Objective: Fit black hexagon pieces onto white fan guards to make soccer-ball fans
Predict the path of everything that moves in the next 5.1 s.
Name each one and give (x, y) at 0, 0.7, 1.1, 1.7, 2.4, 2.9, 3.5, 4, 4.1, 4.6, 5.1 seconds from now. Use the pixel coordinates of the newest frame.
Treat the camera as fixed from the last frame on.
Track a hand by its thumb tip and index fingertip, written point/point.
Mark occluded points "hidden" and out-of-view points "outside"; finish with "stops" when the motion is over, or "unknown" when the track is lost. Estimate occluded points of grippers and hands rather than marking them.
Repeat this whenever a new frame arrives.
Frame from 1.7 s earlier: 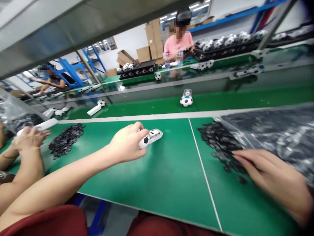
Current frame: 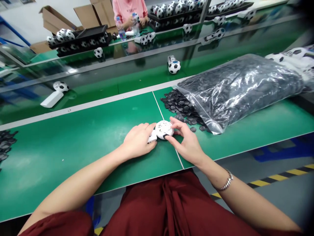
white soccer-ball handheld fan: (157, 133) (145, 130) (144, 129) (144, 131) (145, 131) (144, 131) (143, 130) (144, 133) stops
black hexagon piece: (166, 136) (151, 139) (147, 139) (149, 140) (150, 140) (149, 141) (142, 140) hidden hidden hidden hidden
black hexagon piece: hidden (192, 129) (180, 134) (162, 142) (160, 143) (158, 143) (152, 145) (146, 151) stops
black hexagon piece: hidden hidden hidden hidden hidden hidden hidden (161, 144) (157, 148) stops
left hand: (154, 140)/(157, 126) (140, 134)/(153, 124) (137, 131)/(152, 125) (151, 145)/(153, 126) (154, 146)/(153, 127) (154, 148)/(152, 129) (151, 155)/(153, 128) (145, 161)/(152, 135) stops
right hand: (166, 137)/(169, 128) (193, 130)/(192, 129) (182, 137)/(179, 135) (164, 144)/(164, 144) (161, 142)/(164, 143) (160, 141)/(158, 129) (184, 124)/(181, 122) (163, 144)/(161, 146) (160, 147)/(157, 150) (155, 149)/(158, 145) (177, 121)/(177, 120)

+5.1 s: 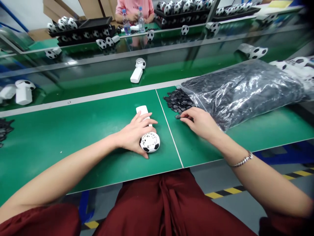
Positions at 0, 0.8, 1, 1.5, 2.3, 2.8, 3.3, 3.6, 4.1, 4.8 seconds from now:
white soccer-ball handheld fan: (147, 131) (144, 129) (146, 128) (147, 128) (147, 130) (148, 133) (146, 115) (138, 77) (147, 76) (147, 76)
white soccer-ball handheld fan: (7, 92) (7, 92) (7, 92) (7, 92) (7, 92) (7, 92) (7, 92) (7, 92) (51, 79) (69, 82)
black hexagon piece: (146, 149) (134, 146) (134, 146) (133, 146) hidden hidden hidden hidden hidden hidden
black hexagon piece: (156, 147) (143, 146) (143, 146) (142, 146) (134, 149) (135, 150) hidden hidden hidden hidden
black hexagon piece: (178, 117) (179, 124) (168, 129) (152, 138) (142, 141) (142, 142) hidden hidden hidden hidden
left hand: (147, 158)/(155, 135) (138, 151)/(151, 135) (137, 151)/(150, 135) (140, 154)/(150, 132) (135, 155)/(145, 120) (135, 158)/(137, 115) (113, 141)/(107, 127) (117, 146)/(114, 131) (82, 98)/(73, 82) (83, 94)/(77, 87)
right hand: (179, 121)/(179, 120) (181, 125)/(177, 123) (170, 130)/(168, 131) (154, 139)/(154, 139) (142, 142)/(145, 140) (147, 141)/(143, 124) (143, 119)/(145, 111) (135, 82)/(140, 76) (163, 108)/(160, 99) (184, 121)/(181, 121)

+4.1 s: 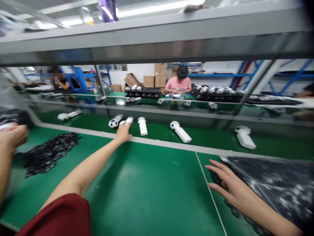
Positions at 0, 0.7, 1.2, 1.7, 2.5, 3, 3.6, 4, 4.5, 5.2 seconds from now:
white soccer-ball handheld fan: (127, 123) (133, 126) (174, 190) (203, 214) (210, 220) (204, 215) (202, 211) (201, 210) (204, 212) (210, 213)
black hexagon piece: hidden (236, 211) (227, 202) (229, 223) (206, 218) (194, 217) (190, 215) stops
black hexagon piece: hidden hidden hidden hidden hidden hidden (216, 229) (210, 228) (211, 228) (211, 225)
left hand: (131, 135)/(131, 123) (135, 134)/(132, 127) (155, 203)/(172, 186) (204, 216)/(185, 187) (201, 220)/(197, 196) (187, 208)/(196, 189) (185, 205)/(199, 194) (187, 206)/(199, 199) (188, 208)/(198, 199) outside/(201, 203)
right hand: (211, 180)/(205, 166) (245, 217)/(238, 214) (239, 214)/(229, 205) (233, 225)/(229, 224) (207, 220)/(206, 196) (229, 205)/(226, 203) (219, 229)/(217, 230) (212, 228)/(215, 229) (212, 228)/(213, 222) (214, 228)/(210, 206)

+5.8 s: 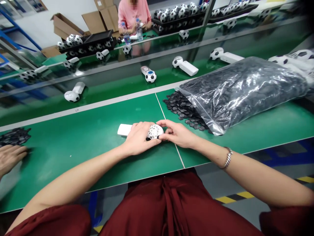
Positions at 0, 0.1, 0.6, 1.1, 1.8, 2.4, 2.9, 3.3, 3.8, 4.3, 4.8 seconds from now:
white soccer-ball handheld fan: (144, 132) (144, 132) (145, 133) (146, 130) (148, 129) (151, 129) (149, 133) (149, 132) (150, 131) (106, 80) (133, 77)
white soccer-ball handheld fan: (75, 92) (75, 92) (75, 92) (75, 92) (75, 92) (75, 92) (75, 92) (75, 92) (75, 92) (75, 92) (152, 62)
black hexagon piece: (159, 137) (159, 137) (158, 142) (149, 146) hidden hidden hidden hidden hidden hidden hidden
black hexagon piece: hidden hidden (188, 122) (177, 125) (158, 141) (154, 144) (139, 146) (138, 144) (140, 145) hidden hidden
black hexagon piece: hidden hidden hidden hidden hidden hidden (186, 119) (151, 141) (147, 142) hidden hidden
left hand: (161, 140)/(157, 127) (161, 140)/(156, 126) (152, 147)/(156, 126) (154, 150)/(158, 129) (161, 148)/(162, 136) (158, 150)/(157, 133) (144, 150)/(150, 133) (144, 149)/(149, 132) (148, 145)/(150, 133) (112, 99)/(108, 93) (139, 83)/(148, 75)
right hand: (160, 137)/(157, 126) (159, 137)/(156, 127) (188, 123)/(186, 121) (179, 125)/(177, 126) (158, 143)/(161, 140) (188, 126)/(189, 125) (194, 122)/(187, 123) (153, 142)/(153, 142) (148, 141)/(149, 141) (193, 125)/(192, 121) (197, 121)/(193, 119)

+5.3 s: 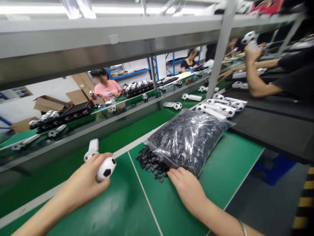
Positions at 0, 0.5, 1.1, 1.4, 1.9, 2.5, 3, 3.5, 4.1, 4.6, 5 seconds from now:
white soccer-ball handheld fan: (105, 168) (111, 233) outside outside outside outside outside outside (108, 231) (108, 227) (109, 226)
black hexagon piece: hidden hidden (156, 195) (146, 211) (137, 221) (138, 217) (131, 228) (132, 229) (125, 230) stops
black hexagon piece: hidden hidden hidden hidden hidden hidden hidden (157, 177) (132, 229) (136, 222) (138, 222)
left hand: (106, 174)/(113, 156) outside/(137, 198) (139, 225)/(129, 192) (139, 226)/(129, 189) (141, 227)/(133, 193) (135, 225)/(132, 193) (123, 225)/(139, 195) (122, 224)/(139, 196) outside/(135, 191) (142, 226)/(135, 194) (141, 229)/(136, 197)
right hand: (176, 176)/(168, 174) (174, 175)/(174, 177) (159, 198)/(155, 196) (149, 214)/(145, 212) (140, 219)/(141, 219) (158, 182)/(158, 179) (161, 178)/(161, 174) (160, 181)/(159, 180) (138, 226)/(134, 233) (138, 220)/(133, 205) (140, 199)/(138, 191)

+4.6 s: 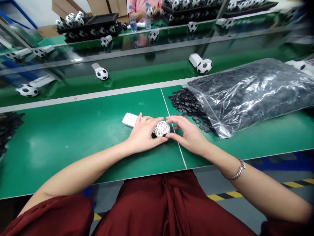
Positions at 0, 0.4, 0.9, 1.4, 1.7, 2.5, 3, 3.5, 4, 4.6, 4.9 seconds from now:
white soccer-ball handheld fan: (150, 127) (151, 126) (150, 125) (152, 124) (152, 123) (155, 122) (153, 123) (154, 125) (155, 125) (157, 129) (158, 128)
black hexagon piece: (165, 135) (164, 136) (158, 139) (154, 140) hidden hidden hidden hidden hidden hidden hidden
black hexagon piece: (176, 115) (176, 115) (176, 114) (165, 136) (164, 135) (162, 137) (148, 137) (147, 140) (147, 139) (142, 140) (143, 139)
black hexagon piece: hidden hidden hidden hidden hidden hidden (186, 115) (188, 117) (188, 117) (158, 136) (154, 138)
left hand: (168, 139)/(165, 120) (166, 140)/(166, 122) (162, 143)/(164, 122) (162, 144)/(166, 127) (167, 139)/(167, 128) (165, 142)/(166, 131) (151, 144)/(156, 126) (149, 145)/(158, 127) (148, 144)/(158, 127) (147, 145)/(159, 131) (156, 145)/(158, 131)
right hand: (168, 135)/(166, 125) (170, 124)/(169, 119) (178, 118)/(173, 117) (166, 135)/(165, 135) (165, 134)/(166, 133) (180, 119)/(180, 118) (187, 117)/(185, 116) (190, 118)/(187, 116) (191, 119)/(191, 118) (161, 139)/(161, 141) (156, 138)/(156, 140)

